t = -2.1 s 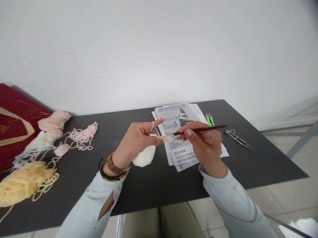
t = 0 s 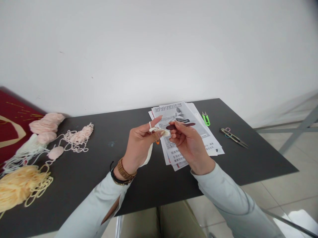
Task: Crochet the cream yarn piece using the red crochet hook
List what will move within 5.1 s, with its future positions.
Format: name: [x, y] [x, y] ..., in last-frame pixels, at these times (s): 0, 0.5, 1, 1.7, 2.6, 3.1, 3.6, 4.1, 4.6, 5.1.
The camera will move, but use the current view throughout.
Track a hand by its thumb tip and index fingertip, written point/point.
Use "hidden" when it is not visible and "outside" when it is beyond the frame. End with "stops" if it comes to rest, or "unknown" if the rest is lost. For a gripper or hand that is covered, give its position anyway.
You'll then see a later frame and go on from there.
red crochet hook: [178, 126] [182, 126] [179, 126] [179, 137] [182, 138] [187, 127] [186, 128] [181, 127] [184, 128] [190, 125]
left hand: [166, 132]/[161, 117] [161, 137]/[168, 125] [165, 134]/[161, 117] [161, 128]/[155, 115] [161, 129]/[154, 114] [164, 133]/[156, 114] [161, 130]/[157, 117] [162, 130]/[160, 121] [161, 131]/[156, 114] [162, 132]/[158, 114]
right hand: [175, 121]/[172, 123] [174, 122]/[171, 125] [176, 121]/[172, 124] [169, 134]/[167, 129] [172, 134]/[171, 128] [179, 121]/[176, 124] [180, 125]/[177, 122] [175, 124]/[173, 123] [177, 124]/[174, 123] [185, 121]/[180, 123]

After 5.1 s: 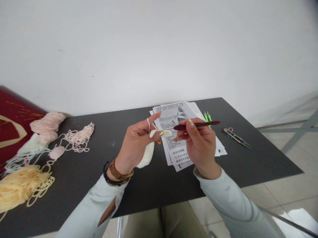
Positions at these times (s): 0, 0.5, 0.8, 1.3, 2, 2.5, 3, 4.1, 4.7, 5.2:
red crochet hook: [193, 126] [201, 135] [199, 129] [189, 124] [190, 125] [187, 126] [190, 124] [200, 130] [201, 149] [187, 135]
cream crochet piece: [162, 134] [164, 133] [164, 140] [167, 150] [165, 151] [165, 151] [165, 136] [164, 136] [162, 135] [161, 132]
left hand: [165, 133]/[160, 114] [164, 133]/[160, 113] [166, 140]/[166, 129] [169, 151]/[175, 130] [165, 152]/[175, 132] [165, 151]/[175, 129] [169, 136]/[170, 122] [165, 134]/[164, 117] [163, 133]/[159, 113] [163, 130]/[150, 103]
right hand: [189, 121]/[183, 124] [190, 131]/[185, 131] [190, 124]/[185, 132] [184, 117]/[182, 129] [187, 118]/[184, 129] [184, 117]/[182, 129] [187, 119]/[183, 127] [193, 128]/[188, 127] [186, 145]/[181, 141] [178, 133]/[177, 128]

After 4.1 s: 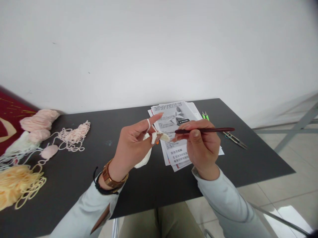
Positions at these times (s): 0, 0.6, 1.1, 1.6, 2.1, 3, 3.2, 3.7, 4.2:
red crochet hook: [200, 131] [200, 151] [186, 136] [183, 128] [187, 128] [177, 128] [178, 128] [182, 130] [186, 124]
left hand: [163, 134]/[163, 117] [162, 134]/[158, 112] [161, 131]/[149, 103] [162, 130]/[148, 106] [163, 131]/[156, 118] [162, 130]/[156, 109] [164, 131]/[157, 111] [163, 131]/[159, 114] [162, 129]/[156, 111]
right hand: [193, 129]/[187, 128] [185, 147]/[180, 143] [177, 134]/[176, 129] [175, 126]/[175, 122] [180, 125]/[178, 123] [167, 128]/[166, 124] [164, 131]/[166, 127] [169, 129]/[169, 126] [178, 122]/[176, 119]

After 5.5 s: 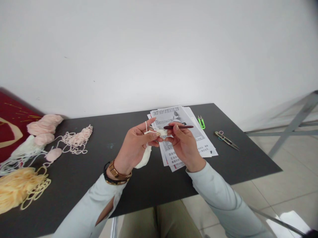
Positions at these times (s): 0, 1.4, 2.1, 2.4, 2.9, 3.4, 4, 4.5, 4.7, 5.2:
red crochet hook: [176, 128] [192, 130] [183, 125] [178, 128] [179, 129] [179, 127] [183, 125] [189, 126] [190, 126] [193, 130]
cream crochet piece: [160, 133] [163, 138] [163, 137] [162, 134] [163, 135] [165, 137] [166, 141] [166, 142] stops
left hand: [161, 134]/[157, 119] [165, 139]/[160, 122] [165, 137]/[156, 115] [165, 137]/[155, 112] [164, 138]/[156, 113] [167, 138]/[162, 120] [167, 142]/[166, 123] [166, 141]/[165, 124] [166, 141]/[167, 128] [167, 144]/[167, 132]
right hand: [175, 125]/[171, 124] [182, 130]/[177, 133] [180, 121]/[176, 125] [172, 127]/[171, 126] [173, 127]/[172, 125] [178, 123]/[174, 125] [181, 122]/[178, 126] [184, 125]/[182, 128] [184, 126]/[182, 128] [182, 131]/[180, 135]

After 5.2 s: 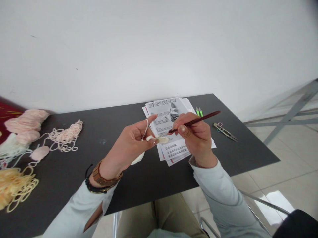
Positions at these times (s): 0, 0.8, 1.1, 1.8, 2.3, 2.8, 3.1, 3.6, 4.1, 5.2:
red crochet hook: [190, 124] [168, 157] [164, 155] [179, 135] [162, 148] [175, 146] [184, 135] [185, 121] [176, 120] [173, 123]
cream crochet piece: [160, 139] [154, 133] [152, 128] [153, 124] [151, 123] [150, 122] [151, 128] [155, 138] [156, 131] [153, 129]
left hand: [161, 139]/[162, 126] [150, 134]/[148, 116] [149, 129]/[142, 111] [153, 124]/[141, 105] [150, 126]/[140, 107] [151, 124]/[146, 118] [152, 129]/[146, 107] [154, 137]/[147, 140] [156, 132]/[153, 112] [158, 129]/[152, 109]
right hand: [178, 125]/[175, 130] [157, 147]/[151, 149] [158, 149]/[149, 145] [166, 134]/[163, 130] [158, 147]/[150, 141] [168, 142]/[157, 138] [170, 134]/[166, 131] [179, 118]/[175, 123] [172, 117]/[168, 118] [169, 119]/[165, 119]

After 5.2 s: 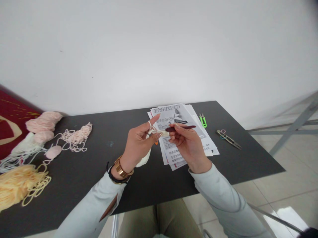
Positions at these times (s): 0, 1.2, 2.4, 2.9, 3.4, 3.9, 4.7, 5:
red crochet hook: [178, 129] [177, 138] [188, 131] [190, 131] [179, 128] [180, 129] [175, 147] [182, 139]
cream crochet piece: [160, 134] [157, 131] [156, 135] [154, 141] [163, 134] [161, 133] [158, 132] [156, 131]
left hand: [164, 134]/[159, 115] [161, 131]/[153, 116] [156, 133]/[156, 117] [155, 139]/[159, 121] [163, 136]/[162, 121] [162, 133]/[165, 128] [161, 131]/[155, 117] [159, 130]/[157, 116]
right hand: [174, 125]/[171, 124] [169, 136]/[165, 131] [182, 130]/[181, 127] [185, 131]/[183, 129] [177, 123]/[174, 124] [176, 126]/[172, 125] [166, 144]/[162, 138] [172, 137]/[170, 133]

